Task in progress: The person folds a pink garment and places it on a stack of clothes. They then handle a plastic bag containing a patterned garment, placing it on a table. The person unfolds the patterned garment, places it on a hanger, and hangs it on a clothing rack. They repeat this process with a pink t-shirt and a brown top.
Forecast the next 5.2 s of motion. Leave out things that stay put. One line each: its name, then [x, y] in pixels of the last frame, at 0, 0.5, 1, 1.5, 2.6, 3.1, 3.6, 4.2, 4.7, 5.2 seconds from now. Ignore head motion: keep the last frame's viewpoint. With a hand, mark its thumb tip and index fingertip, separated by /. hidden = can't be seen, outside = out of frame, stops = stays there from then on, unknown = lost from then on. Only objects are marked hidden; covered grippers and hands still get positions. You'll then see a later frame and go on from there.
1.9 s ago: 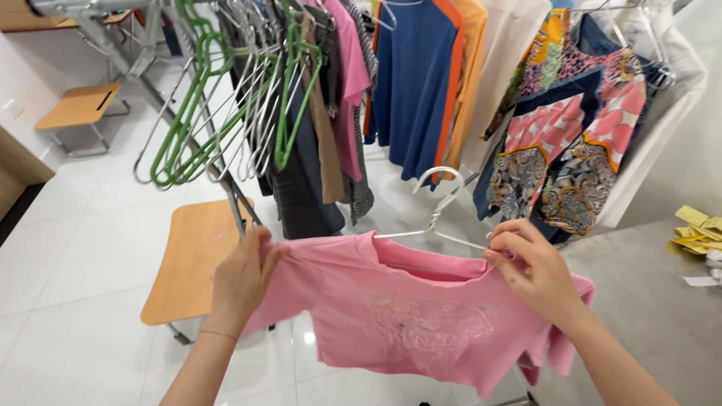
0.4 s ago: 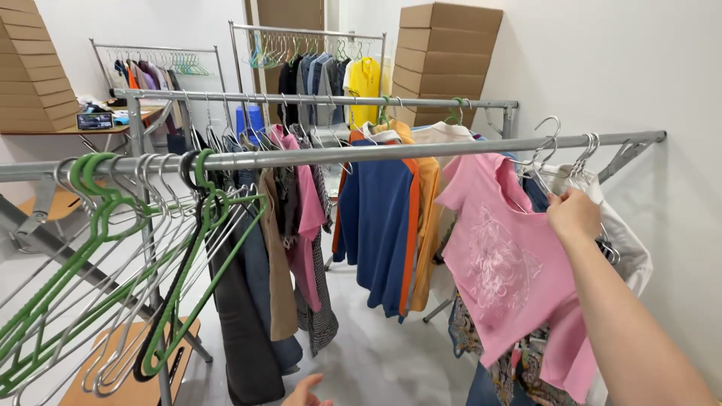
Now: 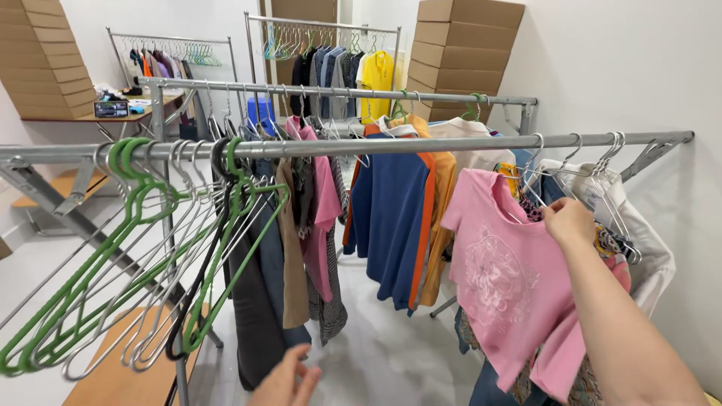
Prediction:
pink t-shirt: [513, 276] [493, 263] stops
left hand: [319, 369]/[309, 347] [313, 347]/[315, 332] outside outside unknown
right hand: [543, 208]/[548, 213] [533, 355]/[527, 344] outside unknown

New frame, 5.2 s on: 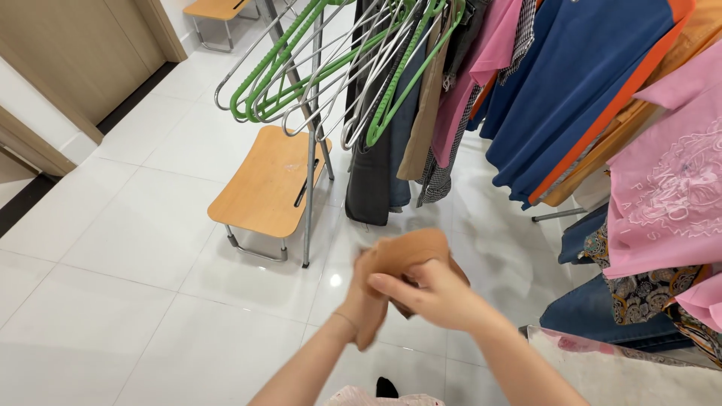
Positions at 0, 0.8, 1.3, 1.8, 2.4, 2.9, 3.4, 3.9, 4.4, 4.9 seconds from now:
brown top: [408, 265] [300, 285] [328, 299] [408, 313] [330, 375] [413, 346] [437, 355] [383, 336] [391, 294] [393, 283]
left hand: [363, 229]/[343, 213] [216, 207]/[230, 208] [349, 360]/[368, 315] [327, 297]/[347, 298] [393, 275]/[378, 277] [383, 354]/[356, 356] [462, 287]/[470, 277] [392, 221]/[390, 196] [320, 246]/[305, 245] [298, 236]/[313, 207]
right hand: [385, 275]/[395, 292] [416, 287]/[405, 279] [361, 224]/[362, 243] [490, 273]/[500, 277] [375, 290]/[374, 294] [449, 243]/[433, 251] [467, 269]/[461, 253] [425, 302]/[438, 308] [478, 227]/[476, 235] [464, 218]/[482, 220]

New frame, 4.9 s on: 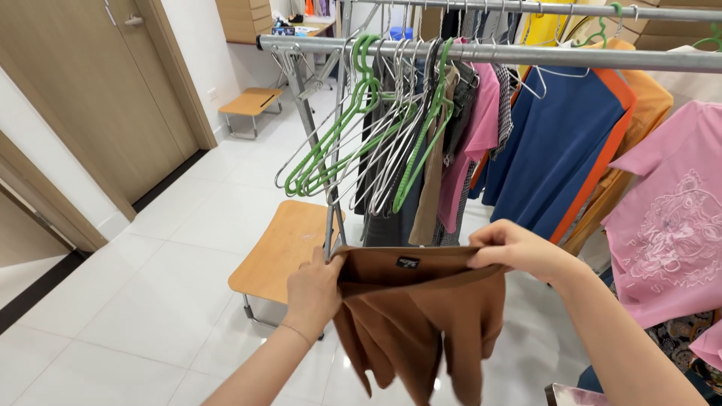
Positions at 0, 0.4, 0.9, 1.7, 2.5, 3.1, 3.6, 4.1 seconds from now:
brown top: [417, 316] [361, 335] [315, 336] [398, 336] [395, 370] [363, 392] [492, 375] [668, 286]
green plastic hanger: [426, 135] [422, 134] [463, 145] [513, 366] [477, 361] [426, 343] [544, 294] outside
left hand: [327, 286]/[340, 260] [339, 274]/[350, 259] [318, 277]/[329, 262] [377, 276]/[384, 271] [400, 310]/[384, 304] [366, 314]/[364, 297] [401, 272]/[390, 227] [556, 240]/[550, 191]
right hand: [472, 262]/[487, 262] [405, 151]/[414, 162] [453, 192]/[457, 175] outside outside/[507, 396] [491, 384]/[484, 382] [577, 329]/[575, 327] outside

